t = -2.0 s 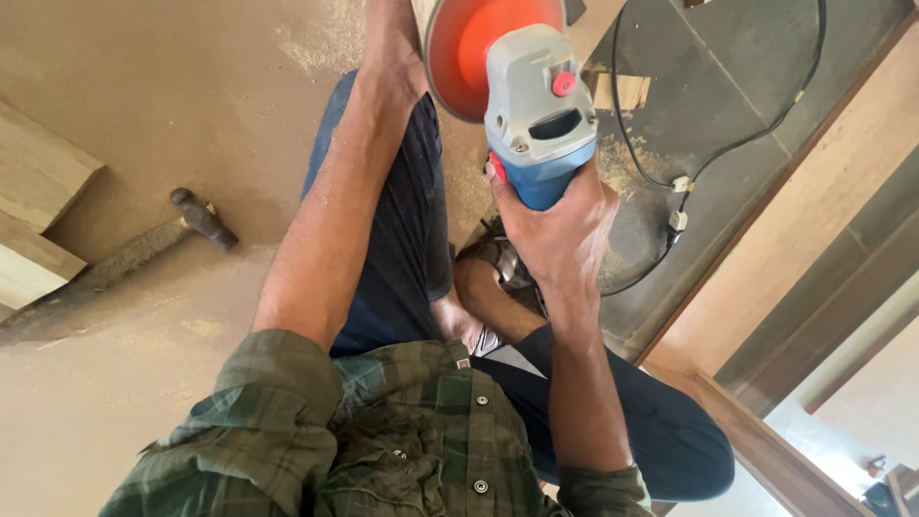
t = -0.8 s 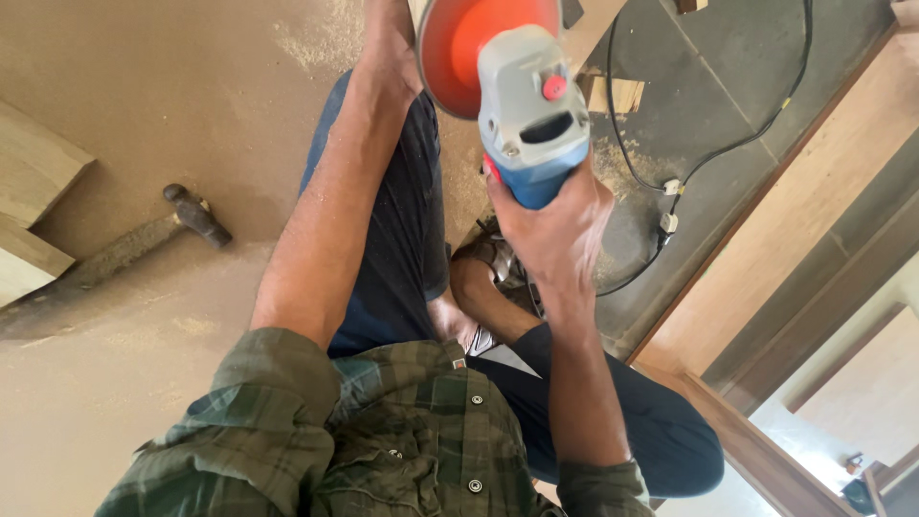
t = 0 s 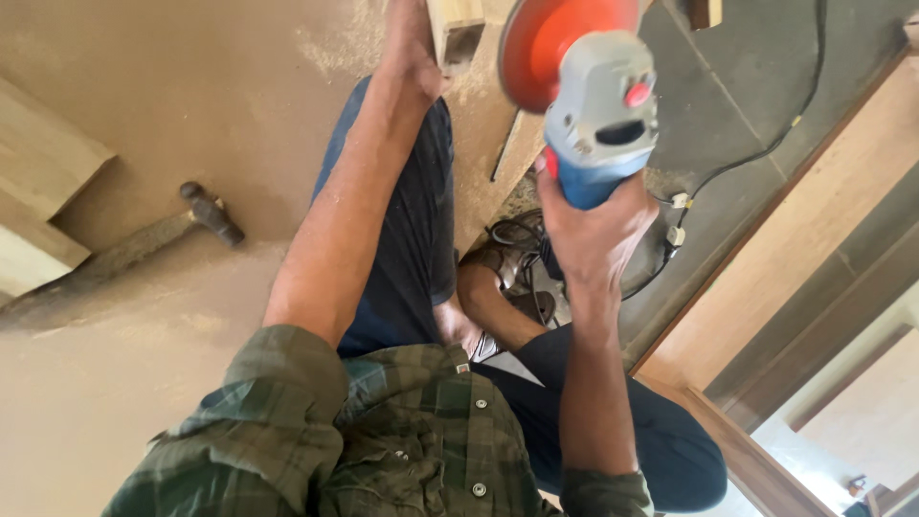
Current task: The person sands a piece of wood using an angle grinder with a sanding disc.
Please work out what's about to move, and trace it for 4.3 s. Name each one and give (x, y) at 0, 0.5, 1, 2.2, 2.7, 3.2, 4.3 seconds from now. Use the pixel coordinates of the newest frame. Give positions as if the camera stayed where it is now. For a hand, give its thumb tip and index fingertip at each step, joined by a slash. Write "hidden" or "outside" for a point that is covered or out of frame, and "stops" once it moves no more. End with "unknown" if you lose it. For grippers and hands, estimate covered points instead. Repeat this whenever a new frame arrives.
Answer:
blue and grey angle grinder with orange disc: (597, 126) (606, 136) (589, 146) (581, 132) (550, 114) (602, 122) (599, 107)
light wooden board: (455, 26) (447, 28) (457, 16) (437, 31) hidden hidden (452, 18)
right hand: (536, 162)/(582, 137) (547, 166)/(594, 137) (535, 185)/(579, 161) (530, 179)/(571, 158) (510, 167)/(563, 132) (552, 167)/(597, 142) (550, 157)/(599, 128)

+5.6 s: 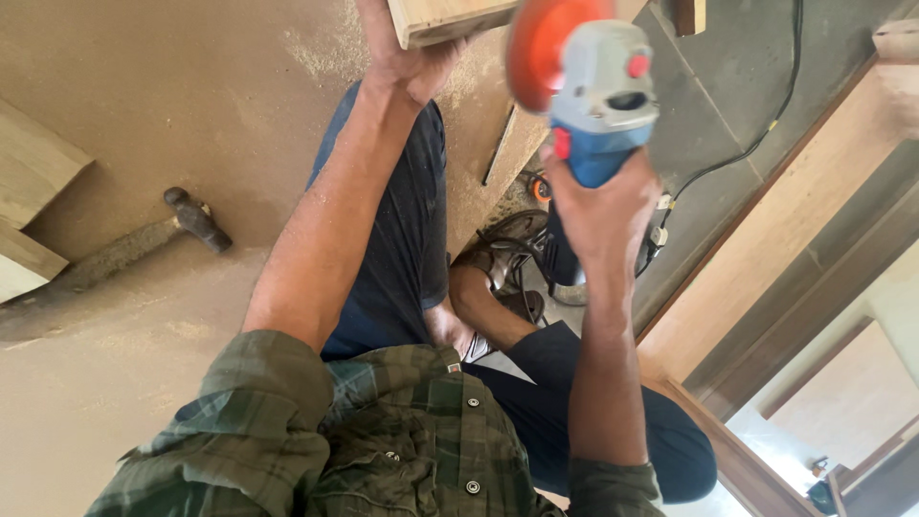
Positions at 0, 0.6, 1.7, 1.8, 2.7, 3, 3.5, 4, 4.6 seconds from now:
blue and grey angle grinder with orange disc: (600, 105) (566, 122) (605, 133) (592, 128) (503, 125) (568, 112) (631, 139) (623, 142) (551, 112)
light wooden board: (451, 17) (441, 19) (463, 19) (457, 16) (409, 8) (436, 17) (477, 20) (456, 25) (432, 31)
right hand: (550, 151)/(596, 129) (519, 166)/(562, 141) (552, 170)/(596, 157) (542, 169)/(586, 152) (478, 180)/(525, 148) (526, 161)/(574, 136) (575, 170)/(614, 166) (561, 174)/(602, 160) (500, 164)/(548, 139)

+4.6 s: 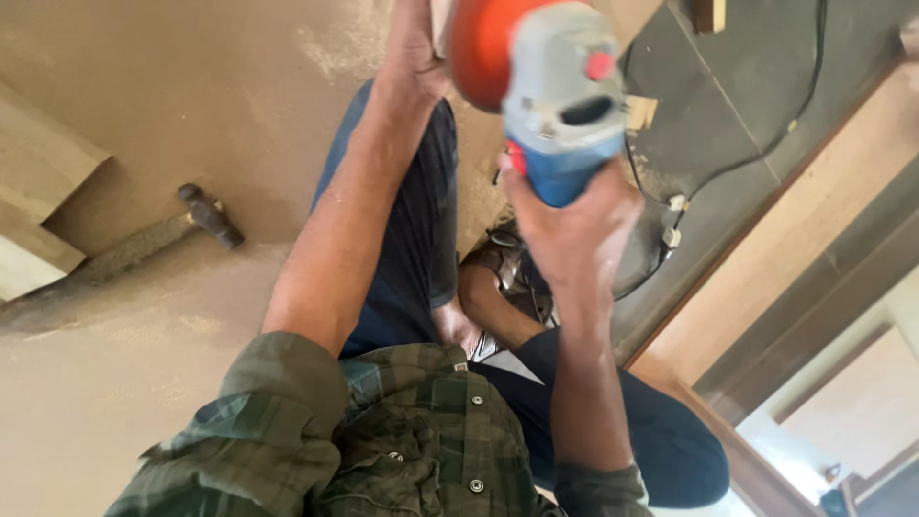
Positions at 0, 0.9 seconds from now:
blue and grey angle grinder with orange disc: (563, 106) (582, 103)
right hand: (509, 161)/(559, 134) (531, 153)/(589, 123)

